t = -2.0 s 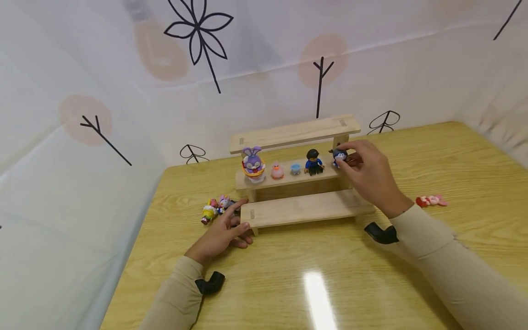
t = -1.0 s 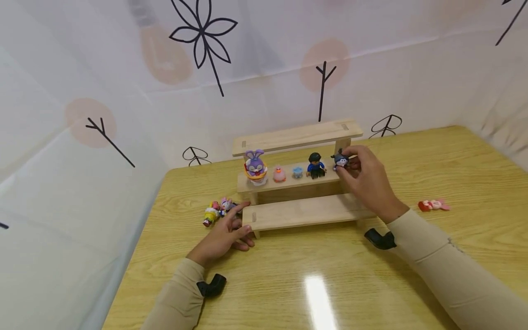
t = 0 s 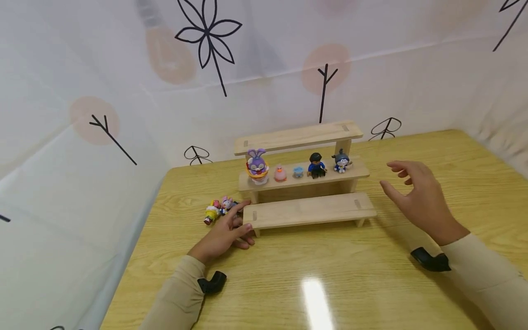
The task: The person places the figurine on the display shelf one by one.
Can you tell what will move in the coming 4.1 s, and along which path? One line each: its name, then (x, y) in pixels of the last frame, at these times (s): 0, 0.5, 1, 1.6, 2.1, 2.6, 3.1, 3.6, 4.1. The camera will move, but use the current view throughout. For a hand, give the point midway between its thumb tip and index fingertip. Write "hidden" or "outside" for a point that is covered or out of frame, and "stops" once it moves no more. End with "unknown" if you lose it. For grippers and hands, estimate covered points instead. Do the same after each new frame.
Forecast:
pink and red piglet figurine: (428, 205) (428, 205) (428, 205) (424, 207) (419, 204) (408, 203) (391, 197) (379, 200) (369, 196)
right hand: (393, 175) (416, 179) (427, 188) (421, 206) (418, 208) (409, 205) (394, 199) (383, 203) (373, 199)

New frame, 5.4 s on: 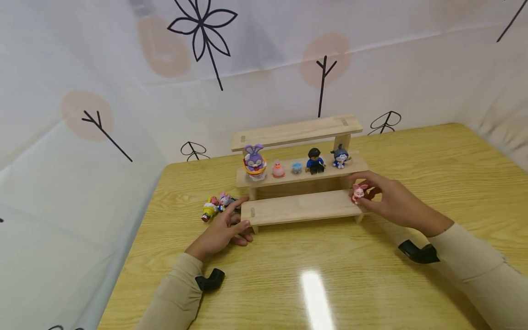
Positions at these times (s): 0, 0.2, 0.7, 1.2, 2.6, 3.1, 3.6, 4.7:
blue-gray donkey figurine: (233, 202) (233, 202) (233, 202) (233, 202) (233, 202) (231, 202) (230, 201) (219, 180)
left hand: (256, 208) (256, 209) (256, 209) (256, 208) (244, 198) (244, 203) (241, 200) (223, 180)
right hand: (360, 192) (360, 193) (378, 184) (373, 198) stops

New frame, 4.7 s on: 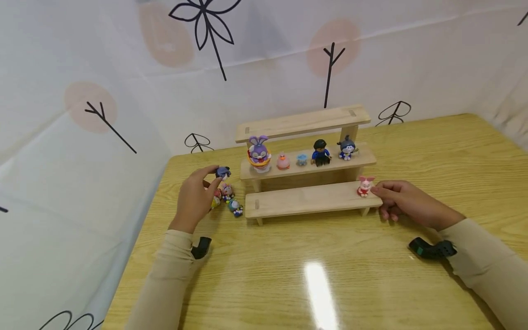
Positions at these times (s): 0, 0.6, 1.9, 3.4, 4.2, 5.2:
blue-gray donkey figurine: (223, 172) (227, 174) (307, 184) (342, 191) stops
left hand: (227, 173) (231, 176) (314, 186) (356, 189) (337, 185) (250, 179)

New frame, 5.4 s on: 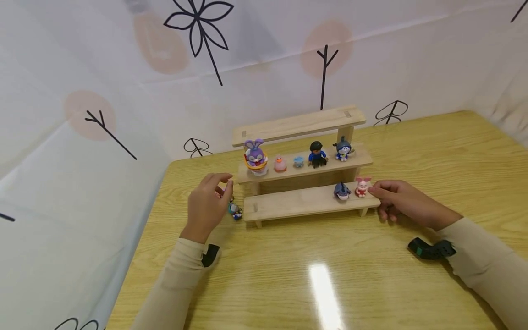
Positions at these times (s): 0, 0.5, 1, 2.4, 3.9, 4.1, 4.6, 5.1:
purple and white figurine with pink hat: (227, 196) (227, 196) (227, 195) (222, 181) (308, 191) (317, 189) stops
left hand: (239, 179) (233, 185) (237, 191) (233, 177) (319, 196) (328, 194) stops

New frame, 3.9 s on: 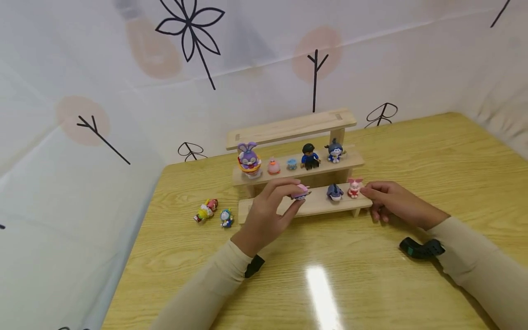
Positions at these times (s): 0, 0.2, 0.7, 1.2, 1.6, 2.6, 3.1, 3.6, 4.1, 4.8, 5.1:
purple and white figurine with pink hat: (301, 192) (310, 190) stops
red bear figurine in yellow and white outfit: (206, 210) (206, 210) (206, 210) (206, 210) (206, 210) (206, 210) (206, 210) (206, 210) (206, 210) (210, 204) (209, 193)
left hand: (312, 196) (321, 195) (326, 193) (322, 193) (322, 188) (278, 215) (250, 203) (227, 193) (224, 197) (225, 203) (227, 189)

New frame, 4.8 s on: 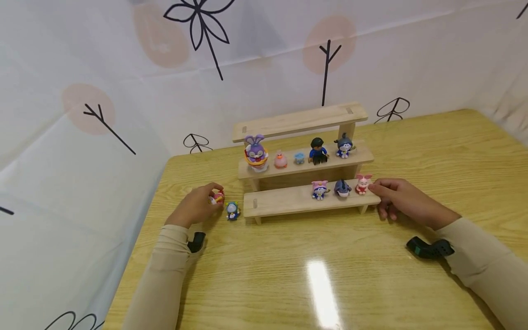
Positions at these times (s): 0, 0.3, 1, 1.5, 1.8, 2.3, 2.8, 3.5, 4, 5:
red bear figurine in yellow and white outfit: (216, 197) (217, 186) (228, 179) (275, 186) (293, 185) (298, 185) (299, 185) (295, 185) (298, 187) (298, 188)
left hand: (231, 197) (233, 183) (237, 167) (288, 179) (306, 178) (312, 179) (311, 181) (305, 181) stops

